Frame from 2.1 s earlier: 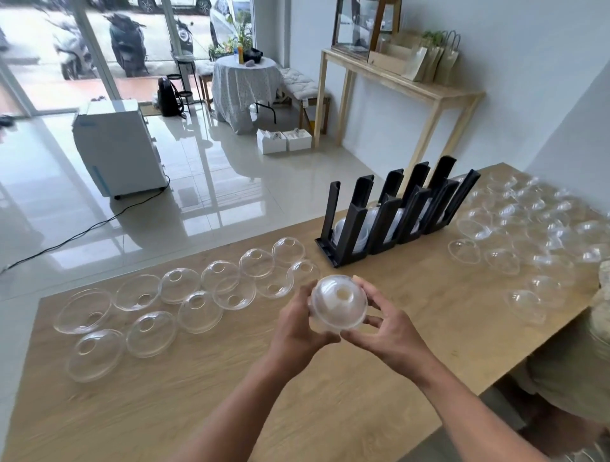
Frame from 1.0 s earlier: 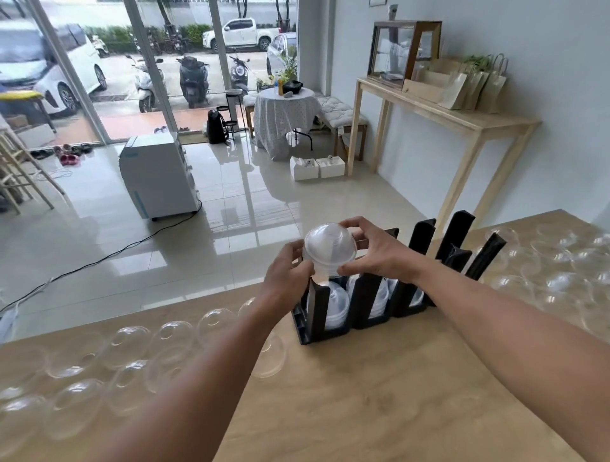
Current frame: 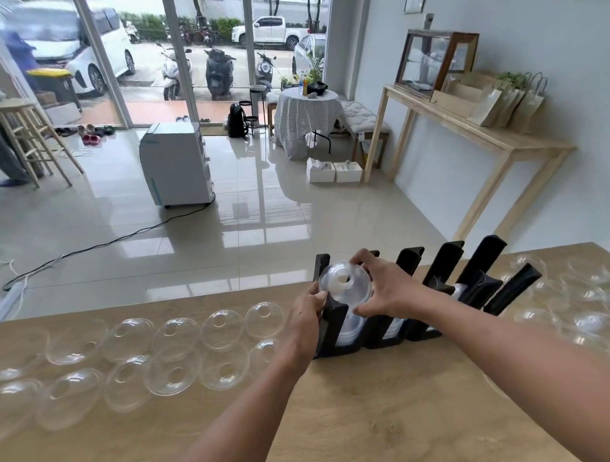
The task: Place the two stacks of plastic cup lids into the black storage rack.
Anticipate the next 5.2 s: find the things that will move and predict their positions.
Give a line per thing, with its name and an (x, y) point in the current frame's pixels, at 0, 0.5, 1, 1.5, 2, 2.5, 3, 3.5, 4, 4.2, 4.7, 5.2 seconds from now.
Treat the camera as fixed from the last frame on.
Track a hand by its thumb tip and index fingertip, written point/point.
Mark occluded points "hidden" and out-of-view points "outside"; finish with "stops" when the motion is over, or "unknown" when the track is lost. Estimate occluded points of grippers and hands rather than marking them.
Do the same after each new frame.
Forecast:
stack of clear dome lids: (345, 286) (339, 296) (340, 301) stops
stack of clear dome lids: hidden hidden hidden hidden hidden outside outside outside outside outside (355, 387) (421, 253)
left hand: (323, 293)/(340, 281) (323, 292)/(340, 298) (317, 293)/(346, 302) (315, 290)/(340, 296) (199, 321)/(237, 316) outside outside outside outside outside (324, 420)/(350, 381) (396, 249)/(396, 253)
right hand: (354, 313)/(351, 267) (356, 321)/(348, 273) (349, 319)/(364, 301) (345, 316)/(363, 299) (370, 292)/(384, 249) outside outside outside outside outside (343, 438)/(374, 342) (416, 289)/(427, 233)

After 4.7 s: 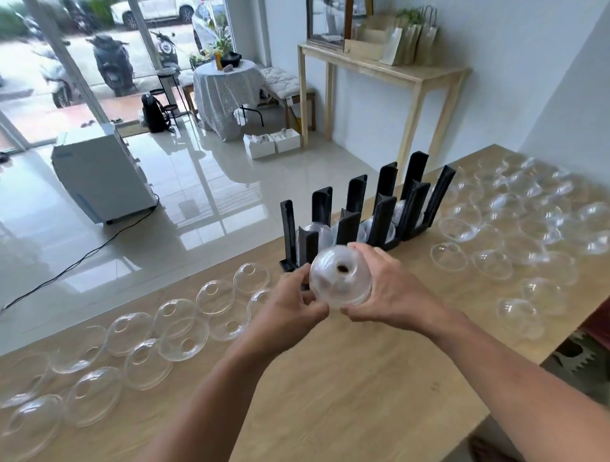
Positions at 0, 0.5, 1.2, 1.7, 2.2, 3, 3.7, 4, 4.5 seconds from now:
stack of clear dome lids: (340, 276) (364, 170) (354, 190) (355, 193) (354, 203) (355, 213) stops
left hand: (324, 306)/(335, 274) (344, 170)/(345, 176) (343, 184)/(342, 199) (349, 185)/(334, 200) (348, 197)/(331, 208) (346, 203)/(339, 208) (345, 205)/(344, 209) (347, 190)/(347, 205) (340, 164)/(332, 175)
right hand: (341, 314)/(345, 243) (367, 198)/(365, 156) (364, 211)/(359, 186) (366, 212)/(353, 178) (363, 224)/(352, 193) (360, 236)/(357, 203) (362, 234)/(355, 200) (363, 227)/(357, 192) (375, 243)/(371, 248)

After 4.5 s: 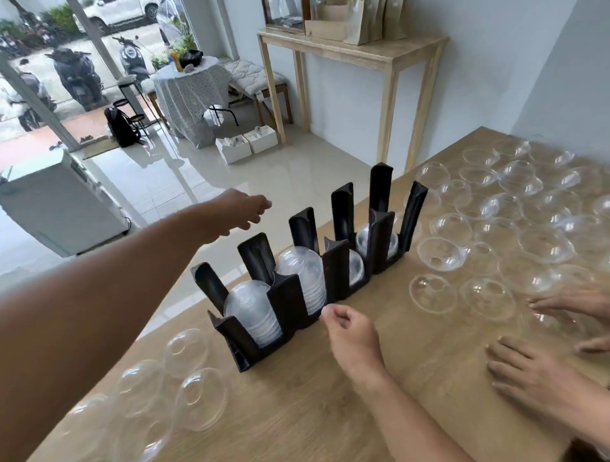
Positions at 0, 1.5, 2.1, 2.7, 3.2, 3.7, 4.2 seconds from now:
left hand: (269, 203)/(264, 216) (305, 255)/(293, 264) (301, 261)/(296, 262) (288, 259)/(289, 257) (290, 259)/(291, 256) (276, 239)/(280, 223) (175, 427)/(178, 396)
right hand: (325, 308)/(321, 315) (312, 300)/(315, 290) (316, 303)/(319, 292) (312, 299)/(322, 288) (315, 316)/(320, 300) (328, 320)/(332, 298) (304, 433)/(304, 407)

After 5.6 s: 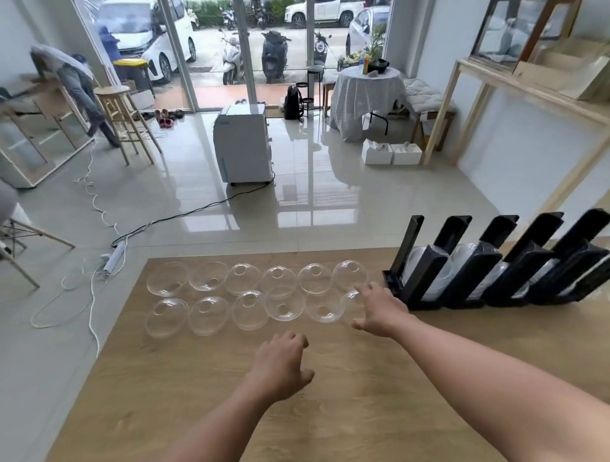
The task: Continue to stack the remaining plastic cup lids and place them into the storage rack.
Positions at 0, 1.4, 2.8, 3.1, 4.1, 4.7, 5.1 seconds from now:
clear dome lid: (356, 307) (314, 392) (309, 411) stops
clear dome lid: (325, 305) (284, 330) (224, 413) (222, 412) (225, 411) (225, 411) (231, 411)
clear dome lid: (284, 304) (284, 304) (275, 308) (277, 305) (333, 383) (315, 408) (313, 402)
clear dome lid: (251, 311) (251, 311) (251, 311) (251, 311) (255, 313) (232, 352) (233, 405)
left hand: (315, 368)/(307, 340) (300, 347)/(290, 303) (241, 452)/(211, 400) (241, 435)/(212, 388) (250, 331)/(261, 290) (237, 388)/(228, 331) (243, 432)/(237, 372)
right hand: (349, 322)/(355, 285) (300, 416)/(305, 372) (259, 327)/(270, 275) (261, 324)/(273, 279) (316, 412)/(355, 372) (306, 447)/(330, 386) (303, 443)/(324, 381)

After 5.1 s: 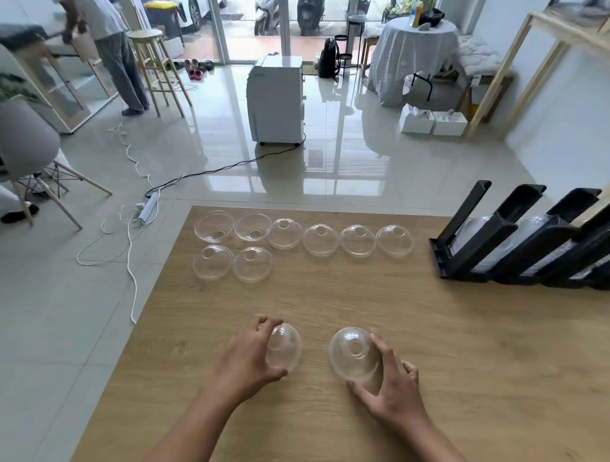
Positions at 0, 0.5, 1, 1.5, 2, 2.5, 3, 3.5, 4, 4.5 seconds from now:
clear dome lid: (355, 356) (352, 356) (351, 353) (342, 356) (339, 359) (335, 357) (340, 362) stops
clear dome lid: (355, 353) (351, 355) (353, 352) (344, 355) (339, 358) (335, 356) (340, 361) stops
clear dome lid: (253, 264) (253, 264) (253, 264) (253, 264) (253, 264) (253, 264) (253, 264) (250, 265) (269, 276) (345, 347)
clear dome lid: (213, 262) (213, 262) (213, 262) (213, 262) (213, 262) (213, 262) (213, 262) (213, 262) (212, 261) (221, 276)
left hand: (290, 370)/(285, 317) (293, 367)/(285, 314) (292, 372)/(269, 311) (288, 370)/(269, 316) (291, 377)/(275, 323) (291, 380)/(278, 322) (288, 390)/(268, 322) (211, 361)/(196, 306) (221, 270)/(194, 248) (235, 284)/(208, 265)
right hand: (346, 388)/(367, 336) (345, 384)/(369, 332) (340, 371)/(368, 315) (334, 374)/(354, 327) (336, 364)/(352, 328) (337, 367)/(356, 327) (321, 300)/(328, 278) (238, 278)/(260, 245) (257, 292)/(283, 251) (335, 367)/(362, 315)

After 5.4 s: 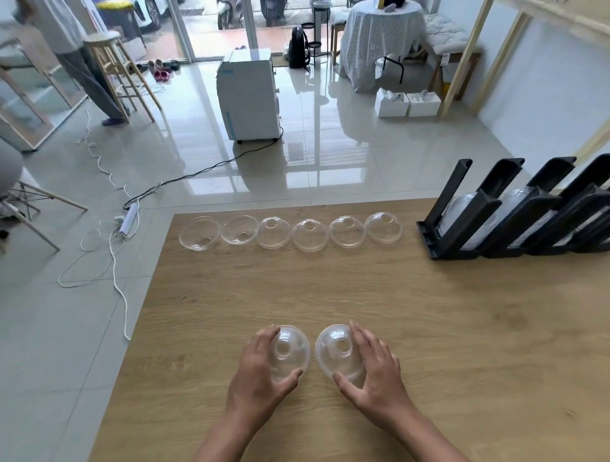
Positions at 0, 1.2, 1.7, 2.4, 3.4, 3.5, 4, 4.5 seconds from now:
clear dome lid: (383, 228) (383, 228) (378, 230) (384, 310) (340, 350) (342, 350) (351, 348) (350, 347)
clear dome lid: (347, 231) (347, 231) (347, 231) (340, 228) (285, 347) (287, 351) stops
left hand: (302, 375)/(279, 329) (303, 361)/(273, 317) (324, 282)/(299, 249) (347, 238)/(337, 207) (296, 374)/(279, 322) (299, 376)/(282, 326) (299, 376)/(283, 327) (302, 375)/(287, 326)
right hand: (333, 376)/(350, 322) (384, 253)/(393, 230) (373, 241)/(387, 214) (372, 329)/(400, 287) (335, 375)/(347, 325) (336, 375)/(349, 326) (343, 372)/(358, 324) (348, 317)/(362, 282)

